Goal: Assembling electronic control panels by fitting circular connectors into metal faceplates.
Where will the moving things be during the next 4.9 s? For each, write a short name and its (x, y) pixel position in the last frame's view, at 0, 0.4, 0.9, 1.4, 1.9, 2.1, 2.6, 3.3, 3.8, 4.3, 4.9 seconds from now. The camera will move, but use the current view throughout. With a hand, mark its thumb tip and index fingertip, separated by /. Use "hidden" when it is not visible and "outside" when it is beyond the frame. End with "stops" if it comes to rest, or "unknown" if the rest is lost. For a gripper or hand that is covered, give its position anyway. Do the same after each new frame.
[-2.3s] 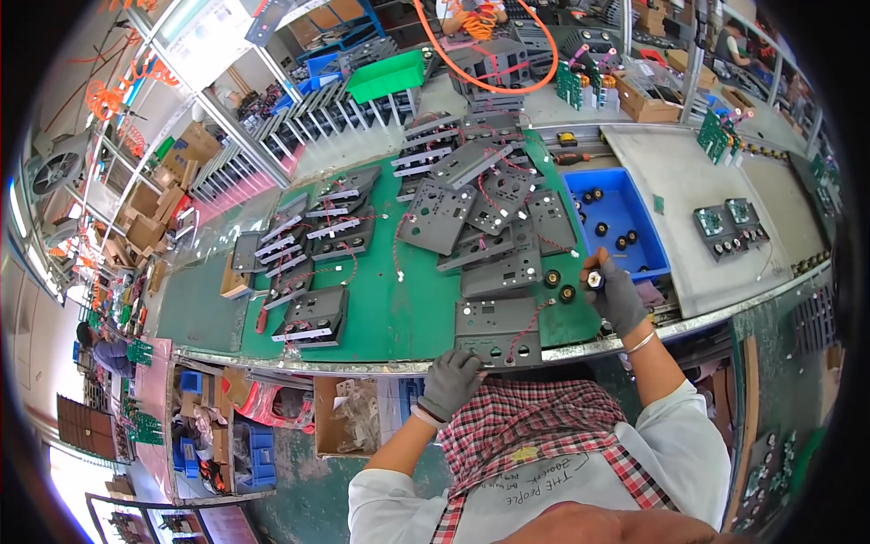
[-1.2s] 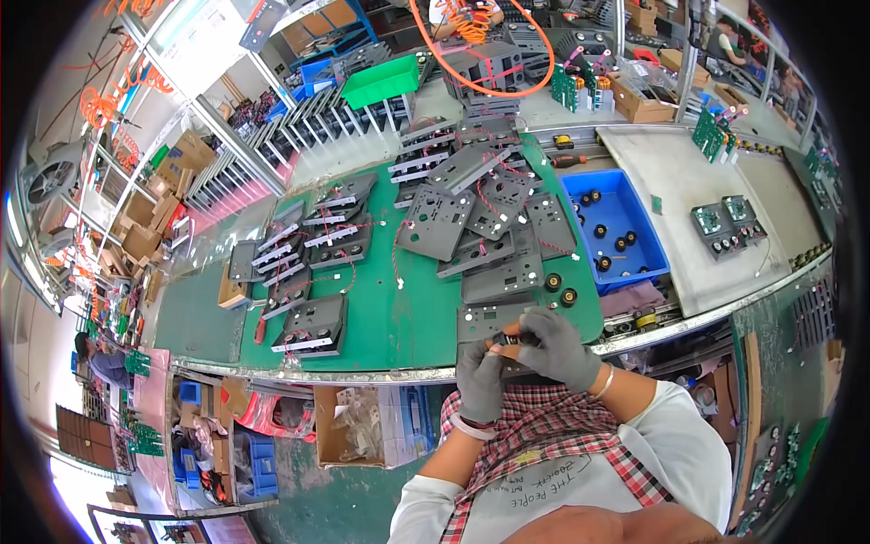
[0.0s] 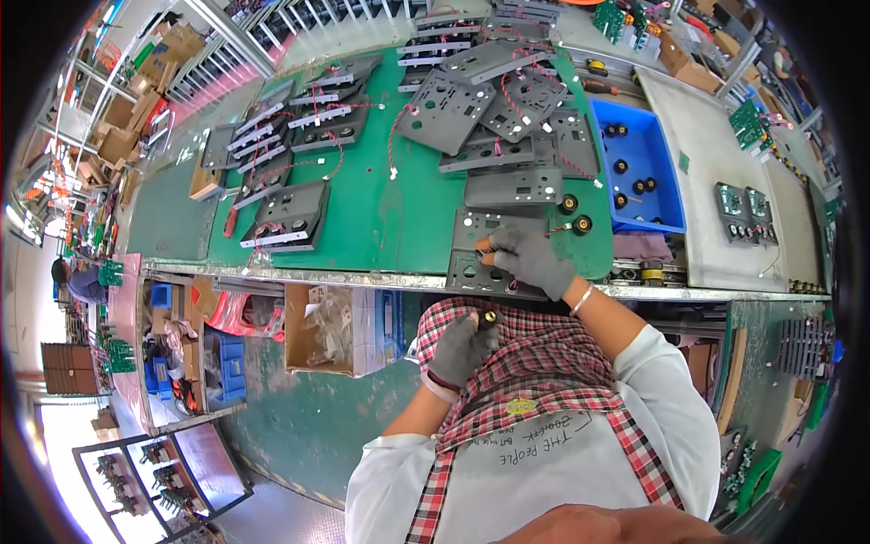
grey metal faceplate with red wire: (498, 253) (495, 279) (490, 275) (491, 263) (490, 265) (489, 263) (501, 269) (488, 272) (495, 275) (486, 262) (499, 255)
round black connector: (488, 320) (468, 305) (446, 312) hidden hidden hidden (459, 289) (453, 291) (459, 296) (453, 285) (469, 284)
round black connector: (582, 224) (582, 224) (582, 224) (582, 224) (582, 224) (582, 224) (582, 224) (582, 224) (582, 224) (580, 229) (509, 290)
large off-white conveyor tray: (714, 184) (714, 184) (714, 184) (714, 184) (714, 184) (714, 184) (714, 184) (719, 191) (767, 217) (794, 221) (794, 221)
left hand: (469, 313)/(488, 313) (476, 323)/(474, 303) (431, 302)/(453, 290) (432, 293)/(453, 271) (430, 295)/(448, 273) (432, 294)/(453, 272) (433, 296)/(454, 275) (433, 293)/(451, 277) (433, 297)/(450, 280) (436, 280)/(433, 299) (486, 297)/(486, 294)
right hand: (495, 262)/(488, 248) (489, 293)/(482, 279) (457, 307)/(447, 302) (451, 295)/(452, 284) (454, 293)/(459, 285) (452, 281)/(462, 279) (500, 268)/(504, 260) (684, 249)/(692, 240) (707, 219)/(711, 206) (573, 241)/(583, 218) (504, 304)/(512, 276)

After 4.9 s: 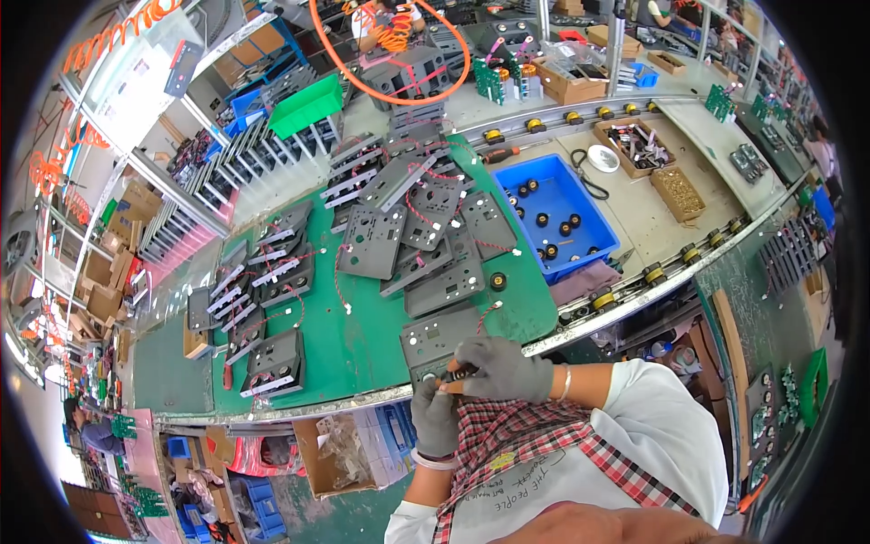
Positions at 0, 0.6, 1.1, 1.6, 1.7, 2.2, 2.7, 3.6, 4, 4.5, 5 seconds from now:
grey metal faceplate with red wire: (443, 347) (443, 347) (444, 352) (454, 374) (453, 375) (453, 370) (461, 360) (460, 359) (434, 360) stops
round black connector: (428, 379) (428, 379) (426, 378) (431, 399) (429, 399) (431, 395) (434, 382) (432, 380) (408, 384) stops
round black connector: (459, 375) (453, 398) (474, 401) (459, 396) (457, 397) (458, 394) (461, 383) (462, 380) (437, 381) stops
round black connector: (498, 282) (498, 282) (498, 282) (498, 282) (498, 282) (498, 282) (498, 282) (498, 282) (498, 282) (465, 390) (457, 405)
left hand: (446, 387)/(447, 384) (434, 393)/(450, 373) (450, 401)/(468, 390) (465, 406)/(462, 394) (455, 409)/(456, 393) (448, 408)/(452, 381) (449, 397)/(459, 374) (449, 395)/(460, 371) (429, 397)/(443, 390) (470, 391)/(463, 384) (439, 409)/(470, 402)
right hand: (460, 388)/(458, 364) (455, 399)/(454, 384) (466, 351)/(457, 341) (472, 380)/(464, 369) (472, 378)/(466, 368) (465, 397)/(455, 391) (474, 389)/(464, 383) (469, 372)/(474, 363) (510, 286)/(509, 265) (477, 394)/(468, 377) (480, 396)/(470, 379)

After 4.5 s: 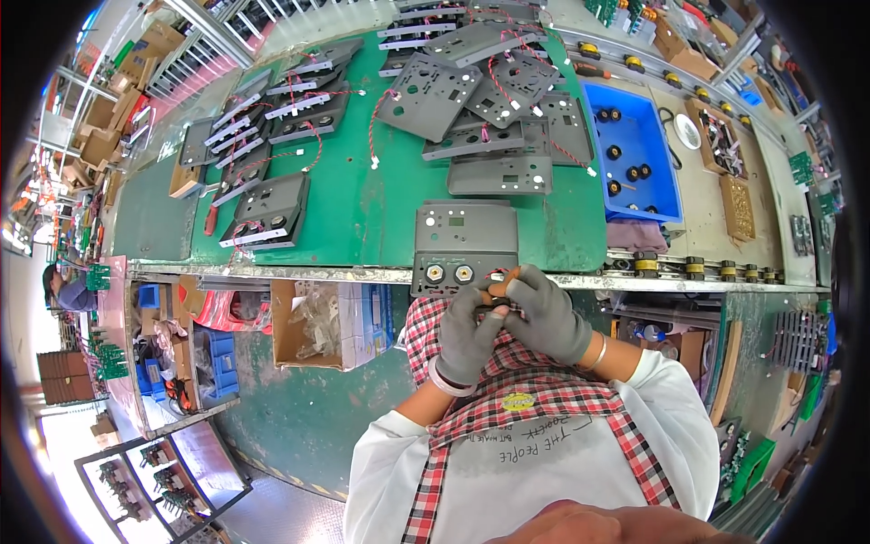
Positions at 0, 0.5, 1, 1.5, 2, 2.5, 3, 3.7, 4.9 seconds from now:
grey metal faceplate with red wire: (465, 248) (465, 248) (465, 248) (460, 266) (461, 261) (462, 255) stops
round black connector: (464, 273) (464, 273) (464, 273) (455, 289) (453, 286) (455, 281) stops
round black connector: (495, 302) (483, 317) (484, 312) (487, 298) (489, 294) (488, 286) (491, 286) hidden (490, 285)
left hand: (498, 304)/(492, 292) (460, 315)/(494, 317) (468, 312)/(496, 309) (475, 297)/(484, 295) (476, 312)/(484, 296) (473, 306)/(489, 283) stops
right hand: (505, 310)/(505, 288) (509, 315)/(508, 292) (505, 321)/(494, 302) (492, 269)/(488, 254) (490, 268)/(490, 253) (498, 295)/(493, 288) (497, 290)/(493, 283) (501, 291)/(501, 277) (500, 285)/(491, 279)

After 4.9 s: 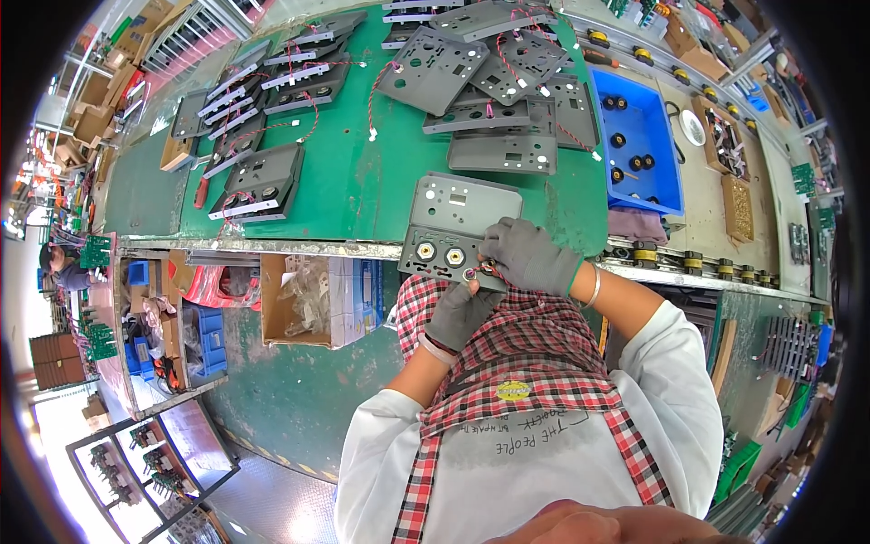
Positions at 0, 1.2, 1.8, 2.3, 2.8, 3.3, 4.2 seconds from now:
grey metal faceplate with red wire: (461, 231) (341, 178) (309, 141) stops
round black connector: (426, 250) (306, 202) (280, 158) stops
round black connector: (455, 256) (335, 201) (302, 156) stops
round black connector: (488, 265) (370, 202) (328, 155) stops
grey metal faceplate with red wire: (432, 69) (432, 69) (432, 69) (427, 82) (392, 101) (417, 230) (482, 216)
handful of round black connectors: hidden hidden hidden (619, 178) hidden hidden (576, 199)
left hand: (472, 283)/(484, 262) (389, 228)/(378, 215) (387, 154)/(394, 158) (382, 97)/(377, 94) (351, 148)/(355, 133) (414, 282)/(408, 253) (486, 289)/(492, 279)
right hand: (497, 266)/(488, 260) (643, 185)/(650, 168) (602, 183)/(604, 152) (606, 200)/(601, 179) (616, 186)/(614, 180) (618, 175)/(616, 172) (571, 212)/(571, 186)

